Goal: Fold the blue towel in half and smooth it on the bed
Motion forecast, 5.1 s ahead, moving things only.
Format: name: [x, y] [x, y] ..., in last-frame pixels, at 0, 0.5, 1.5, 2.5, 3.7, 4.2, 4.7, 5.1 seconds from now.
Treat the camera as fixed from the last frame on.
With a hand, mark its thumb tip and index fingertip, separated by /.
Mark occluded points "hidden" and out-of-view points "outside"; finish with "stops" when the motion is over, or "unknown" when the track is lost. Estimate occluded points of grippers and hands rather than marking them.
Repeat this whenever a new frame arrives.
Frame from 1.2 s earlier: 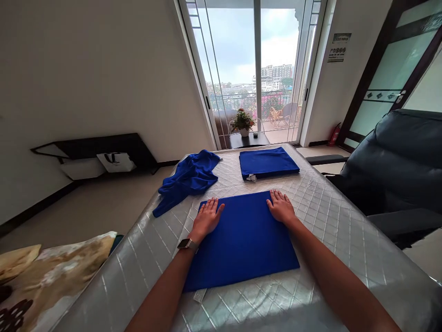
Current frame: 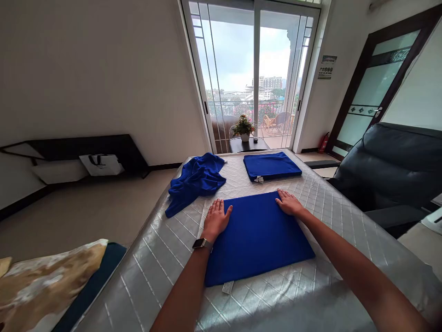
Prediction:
left hand: [232, 207]/[223, 200] [231, 207]/[222, 200] [289, 200]/[283, 192] [230, 208]/[221, 200] [226, 206]/[217, 199] [286, 207]/[277, 198] [243, 217]/[236, 207] [229, 221]/[217, 211]
right hand: [276, 199]/[278, 190] [276, 199]/[278, 190] [278, 203]/[275, 191] [277, 200]/[276, 191] [278, 206]/[279, 198] stops

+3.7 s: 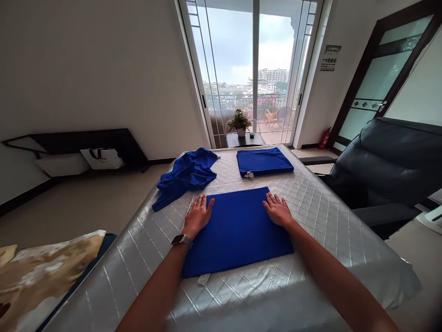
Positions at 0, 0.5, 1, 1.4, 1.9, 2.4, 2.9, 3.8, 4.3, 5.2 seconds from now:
left hand: [212, 202]/[204, 195] [271, 204]/[264, 195] [228, 213]/[223, 203] [214, 217]/[204, 207] [215, 217]/[205, 207] [214, 216]/[205, 206] [239, 214]/[229, 202] [234, 230]/[227, 215] [215, 239]/[205, 223] [211, 237]/[203, 221]
right hand: [264, 203]/[267, 194] [266, 206]/[266, 195] [265, 204]/[267, 194] [266, 205]/[267, 195] [266, 206]/[268, 195] [268, 214]/[270, 202] [267, 213]/[269, 202] [268, 215]/[270, 203] [269, 215]/[270, 203] [271, 230]/[274, 215]

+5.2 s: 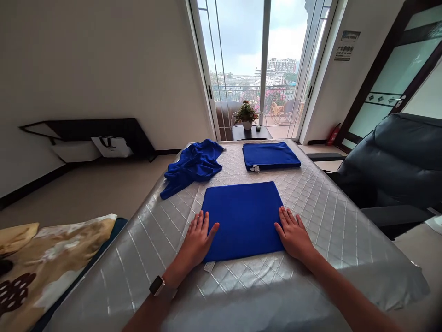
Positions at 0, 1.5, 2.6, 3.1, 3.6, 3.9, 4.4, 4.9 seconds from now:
left hand: [217, 227]/[209, 211] [218, 242]/[211, 221] [224, 239]/[217, 217] [292, 249]/[286, 222] [244, 252]/[243, 228] [209, 253]/[201, 231] [214, 256]/[201, 232] [214, 255]/[202, 233]
right hand: [276, 224]/[279, 209] [276, 226]/[279, 210] [278, 234]/[281, 218] [280, 240]/[275, 223] [278, 235]/[280, 218] [279, 236]/[282, 219] [281, 235]/[282, 219] [277, 222]/[279, 207]

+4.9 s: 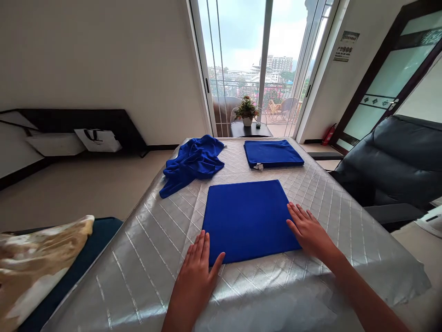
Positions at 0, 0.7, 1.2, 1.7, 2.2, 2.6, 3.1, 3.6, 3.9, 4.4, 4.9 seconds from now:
left hand: [223, 256]/[208, 233] [229, 250]/[216, 226] [290, 213]/[282, 199] [250, 211]/[242, 197] [219, 209]/[207, 199] [219, 210]/[207, 199] [217, 209]/[205, 199] [250, 206]/[244, 193] [284, 196]/[277, 187] [236, 199]/[229, 189] [226, 199]/[217, 190]
right hand: [287, 221]/[286, 205] [282, 216]/[282, 203] [284, 217]/[281, 204] [283, 216]/[282, 203] [284, 216]/[282, 204] [281, 206]/[281, 195] [273, 197]/[275, 187] stops

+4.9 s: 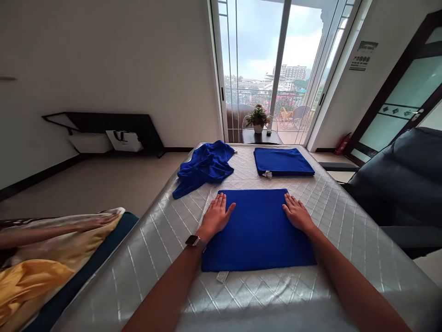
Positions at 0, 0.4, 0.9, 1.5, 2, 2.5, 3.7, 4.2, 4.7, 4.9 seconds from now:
left hand: [234, 205]/[226, 194] [232, 204]/[223, 195] [231, 205]/[223, 194] [250, 197]/[238, 188] [293, 197]/[288, 189] [254, 197]/[250, 189] [235, 197]/[227, 190] stops
right hand: [284, 206]/[285, 195] [282, 198]/[284, 189] [280, 197]/[283, 189] [279, 196]/[282, 188] [280, 202]/[281, 189] [280, 197]/[282, 188] [280, 198]/[283, 189] [283, 201]/[285, 192] stops

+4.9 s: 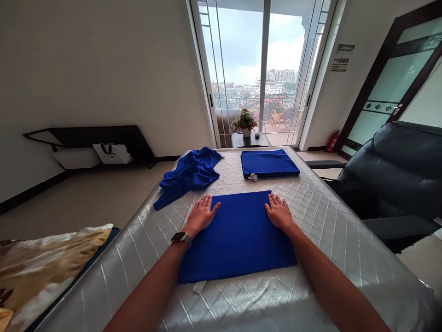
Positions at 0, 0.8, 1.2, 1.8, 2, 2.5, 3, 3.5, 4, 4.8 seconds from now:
left hand: [219, 204]/[211, 196] [253, 203]/[248, 194] [213, 209]/[207, 200] [215, 208]/[206, 200] [216, 210]/[206, 201] [238, 222]/[233, 209] unknown

